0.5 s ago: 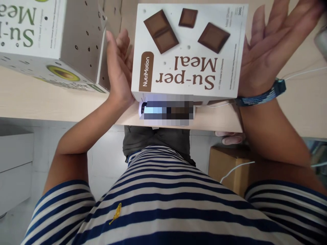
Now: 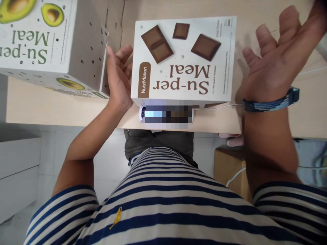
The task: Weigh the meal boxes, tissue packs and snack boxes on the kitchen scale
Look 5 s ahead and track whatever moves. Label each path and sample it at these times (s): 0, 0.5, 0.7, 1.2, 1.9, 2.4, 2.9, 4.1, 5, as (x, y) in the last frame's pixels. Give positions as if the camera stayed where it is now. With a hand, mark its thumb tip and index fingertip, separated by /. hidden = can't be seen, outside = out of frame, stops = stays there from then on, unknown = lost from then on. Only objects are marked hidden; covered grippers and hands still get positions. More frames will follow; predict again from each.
white chocolate Su-per Meal box: (184, 61) (184, 61) (184, 61) (184, 61) (184, 61) (200, 57) (234, 46) outside outside
right hand: (322, 25)/outside outside (325, 28)/outside (324, 26)/(281, 5) (314, 14)/(283, 4) (266, 73)/(281, 1) (284, 41)/(311, 3) outside outside

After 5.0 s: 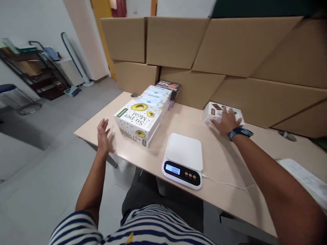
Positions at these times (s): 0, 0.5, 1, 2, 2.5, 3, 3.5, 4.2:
white chocolate Su-per Meal box: (223, 115) (231, 118) stops
white avocado Su-per Meal box: (139, 118) (139, 118) (203, 139) (194, 141) (194, 141) (194, 141) (194, 141) (190, 141)
left hand: (97, 127)/(104, 119) (102, 97)/(116, 99) (166, 128)/(176, 116) (163, 124)/(170, 121) (167, 124)/(176, 124) (169, 125)/(177, 125) (169, 126)/(176, 125) (165, 131)/(172, 135)

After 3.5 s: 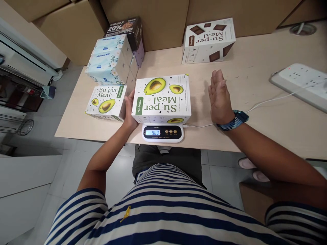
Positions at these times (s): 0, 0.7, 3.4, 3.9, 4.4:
white avocado Su-per Meal box: (162, 98) (161, 99) (213, 5) (209, 22) (209, 22)
white avocado Su-per Meal box: (107, 102) (107, 102) (107, 102) (107, 102) (95, 110)
left hand: (125, 93)/(141, 86) (131, 100)/(141, 101) (203, 5)/(184, 12) (78, 172)/(124, 118) (49, 117)/(83, 108)
right hand: (220, 79)/(214, 66) (202, 93)/(188, 104) unknown

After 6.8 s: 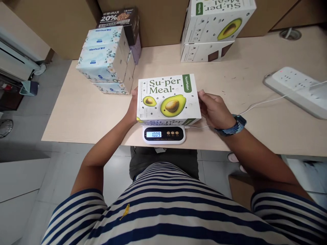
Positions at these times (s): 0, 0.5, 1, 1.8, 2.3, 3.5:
left hand: (132, 87)/(150, 86) (131, 87)/(149, 87) (131, 85)/(150, 84) (127, 79)/(150, 85) (128, 78)/(150, 86) (116, 82)/(136, 80)
right hand: (201, 88)/(186, 97) (195, 91)/(185, 94) (198, 90)/(185, 89) (169, 132)/(173, 115) unknown

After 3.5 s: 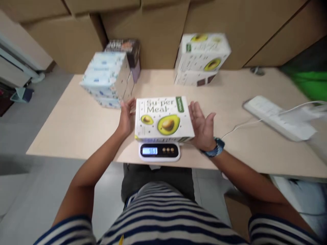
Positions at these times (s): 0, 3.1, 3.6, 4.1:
white avocado Su-per Meal box: (163, 119) (199, 32) (208, 36) (208, 36)
light blue floral tissue pack: (104, 80) (104, 80) (104, 80) (95, 80)
left hand: (117, 99)/(135, 97) (189, 38)/(182, 33) unknown
right hand: (215, 108)/(191, 95) (204, 40)/(205, 41) (191, 63)/(219, 51) (111, 94)/(118, 72)

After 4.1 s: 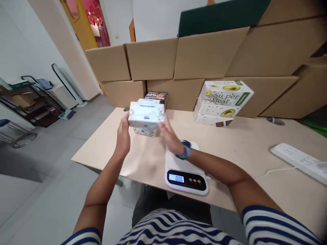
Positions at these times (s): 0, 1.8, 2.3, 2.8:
light blue floral tissue pack: (147, 114) (190, 147) (259, 84) (225, 129)
left hand: (126, 118)/(135, 114) (89, 151)/(102, 142) unknown

